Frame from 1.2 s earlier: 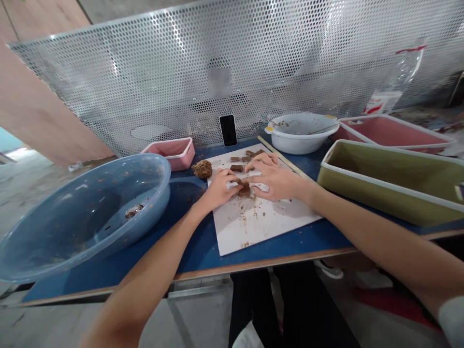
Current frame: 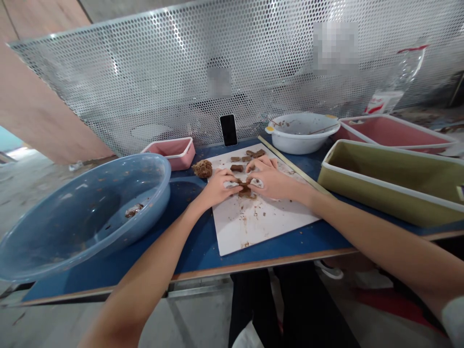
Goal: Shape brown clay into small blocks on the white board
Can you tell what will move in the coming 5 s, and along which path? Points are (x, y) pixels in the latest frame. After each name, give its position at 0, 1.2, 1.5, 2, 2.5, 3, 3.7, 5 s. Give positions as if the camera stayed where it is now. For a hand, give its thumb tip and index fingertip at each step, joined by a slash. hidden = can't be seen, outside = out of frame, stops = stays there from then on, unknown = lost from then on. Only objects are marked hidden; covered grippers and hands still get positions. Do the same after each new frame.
left hand: (243, 187)/(239, 187) (230, 173)/(233, 177) (229, 174)/(234, 177) (231, 176)/(235, 178) (242, 183)/(240, 184) stops
right hand: (248, 185)/(250, 187) (247, 193)/(249, 187) (242, 197)/(246, 187) (243, 196)/(247, 189) (247, 185)/(249, 186) (249, 185)/(250, 187) (246, 185)/(248, 186) (246, 192)/(251, 190)

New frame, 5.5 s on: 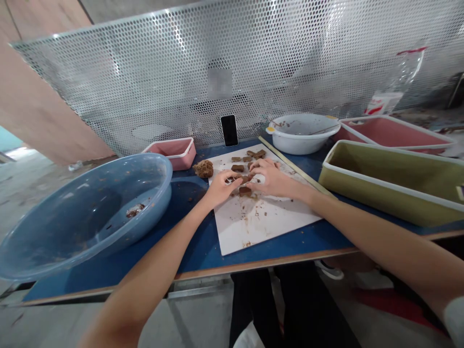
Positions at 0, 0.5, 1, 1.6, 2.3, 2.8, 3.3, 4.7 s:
right hand: (245, 185)/(250, 184) (244, 180)/(249, 182) (247, 175)/(248, 178) (245, 178)/(249, 180) (245, 176)/(252, 180) (244, 174)/(252, 182) (243, 176)/(249, 180) (246, 184)/(249, 186)

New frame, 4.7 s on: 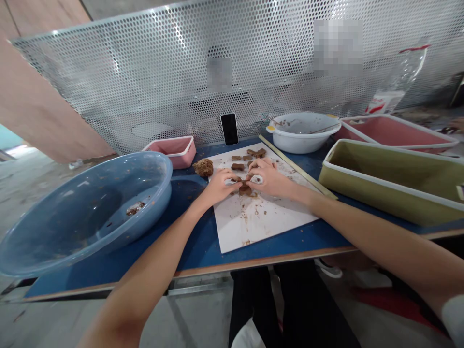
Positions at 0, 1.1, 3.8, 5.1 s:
left hand: (243, 184)/(240, 185) (247, 195)/(243, 186) (245, 180)/(244, 177) (247, 181)/(245, 185)

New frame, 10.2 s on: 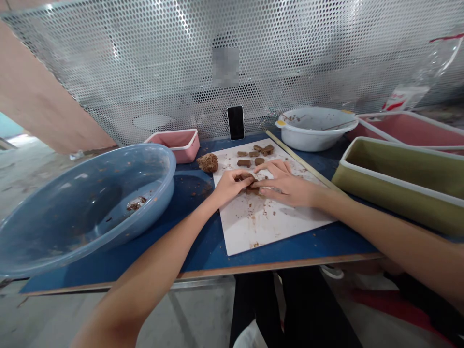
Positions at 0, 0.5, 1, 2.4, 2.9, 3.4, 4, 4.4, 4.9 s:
left hand: (256, 179)/(254, 183) (256, 179)/(253, 183) (257, 177)/(254, 184) (254, 179)/(253, 184) (254, 179)/(253, 184) (255, 177)/(251, 171) (239, 169)/(241, 164) stops
right hand: (260, 192)/(250, 191) (261, 191)/(252, 191) (264, 190)/(255, 191) (262, 192)/(252, 190) (262, 192)/(252, 190) (262, 185)/(258, 183) (259, 188)/(259, 178) (252, 197)/(255, 185) (249, 194)/(254, 187)

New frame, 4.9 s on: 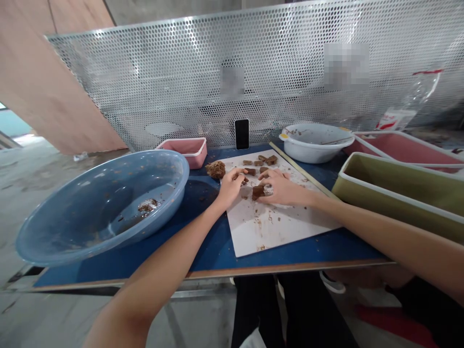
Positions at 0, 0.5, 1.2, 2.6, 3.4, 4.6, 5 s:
brown clay block: (258, 191) (258, 191) (259, 190) (260, 178) stops
left hand: (244, 177)/(247, 174) (245, 177)/(248, 175) (244, 178)/(248, 176) (247, 178)/(252, 175) (256, 174)/(256, 168) (255, 175)/(259, 171) (255, 175)/(259, 171)
right hand: (256, 200)/(259, 194) (255, 200)/(260, 195) (255, 199)/(260, 195) (260, 174)/(261, 174) (261, 174)/(261, 175) (264, 174)/(262, 175) (265, 175)/(264, 175)

